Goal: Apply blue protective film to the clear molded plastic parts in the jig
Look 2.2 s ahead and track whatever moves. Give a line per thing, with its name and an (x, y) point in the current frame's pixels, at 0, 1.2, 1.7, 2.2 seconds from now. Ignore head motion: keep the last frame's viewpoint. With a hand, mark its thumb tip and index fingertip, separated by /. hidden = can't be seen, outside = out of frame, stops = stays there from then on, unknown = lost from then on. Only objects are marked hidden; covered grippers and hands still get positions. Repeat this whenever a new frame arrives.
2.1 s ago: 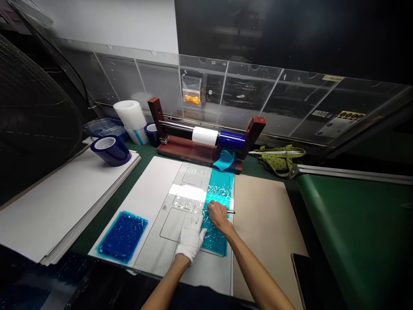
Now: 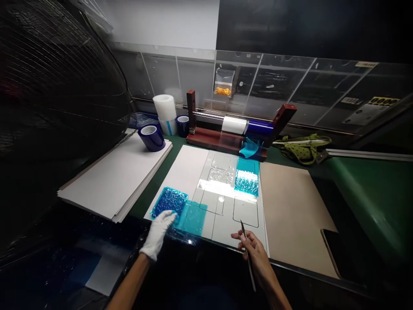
slim metal craft knife: (248, 256) (240, 196) (236, 189) (288, 216)
cut piece of clear film: (219, 178) (219, 178) (217, 181) (216, 200)
right hand: (240, 235)/(237, 233) (241, 200)/(239, 201) (236, 195)/(234, 196) (285, 218)/(288, 218)

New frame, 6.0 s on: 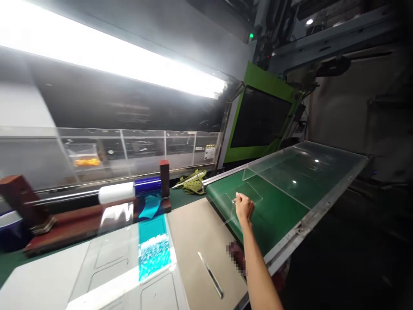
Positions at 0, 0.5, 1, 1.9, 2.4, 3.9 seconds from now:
clear molded plastic plate: (223, 209) outside hidden hidden hidden hidden
clear molded plastic plate: (250, 191) (146, 159) hidden hidden hidden hidden
right hand: (238, 194)/(234, 198) (107, 187)/(116, 167) unknown

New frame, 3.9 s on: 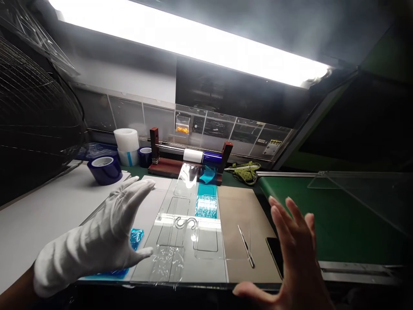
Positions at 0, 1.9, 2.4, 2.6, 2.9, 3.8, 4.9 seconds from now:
clear molded plastic plate: (154, 226) (157, 187) (162, 183) (171, 200) (165, 222) (163, 232) (186, 243)
clear molded plastic plate: (236, 234) (254, 206) (254, 203) (247, 209) (237, 221) (226, 224) (241, 235)
left hand: (153, 237)/(154, 185) (166, 216)/(92, 156) (168, 214)/(117, 156) (168, 221)/(160, 165) (157, 249)/(151, 184) (161, 258)/(176, 203) (178, 276)/(193, 212)

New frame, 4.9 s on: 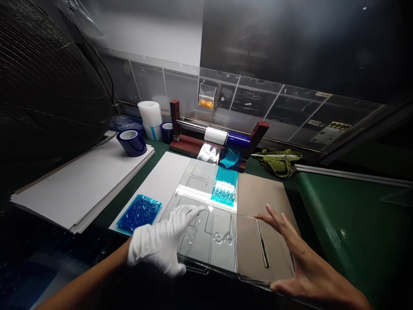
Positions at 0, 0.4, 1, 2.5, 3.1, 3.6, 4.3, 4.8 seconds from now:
slim metal craft knife: (262, 244) (262, 244) (262, 244) outside outside outside outside (283, 282)
clear molded plastic plate: (192, 237) (201, 223) (196, 229) outside outside outside outside (198, 295)
clear molded plastic plate: (261, 250) (258, 220) (235, 199) (237, 205) stops
left hand: (180, 268)/(205, 205) (201, 244)/(194, 199) (197, 232)/(187, 224) outside/(200, 260) outside/(228, 270) outside outside (185, 239)/outside
right hand: (272, 282)/(270, 215) (257, 238)/(268, 197) (238, 212)/(250, 192) outside outside (286, 286)/(283, 283) (259, 295)/(257, 308) (284, 289)/(275, 265)

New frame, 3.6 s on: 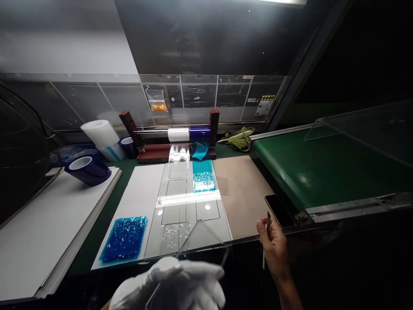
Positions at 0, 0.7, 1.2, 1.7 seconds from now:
slim metal craft knife: (267, 239) (248, 238) (264, 227) (252, 209)
clear molded plastic plate: (192, 267) (211, 262) (186, 259) (179, 250)
left hand: (177, 262)/(225, 268) (195, 286)/(225, 258) (164, 223)/(213, 261) (153, 234)/(203, 243)
right hand: (258, 223)/(259, 224) (233, 234)/(236, 245) (266, 231)/(258, 218) (247, 198)/(255, 192)

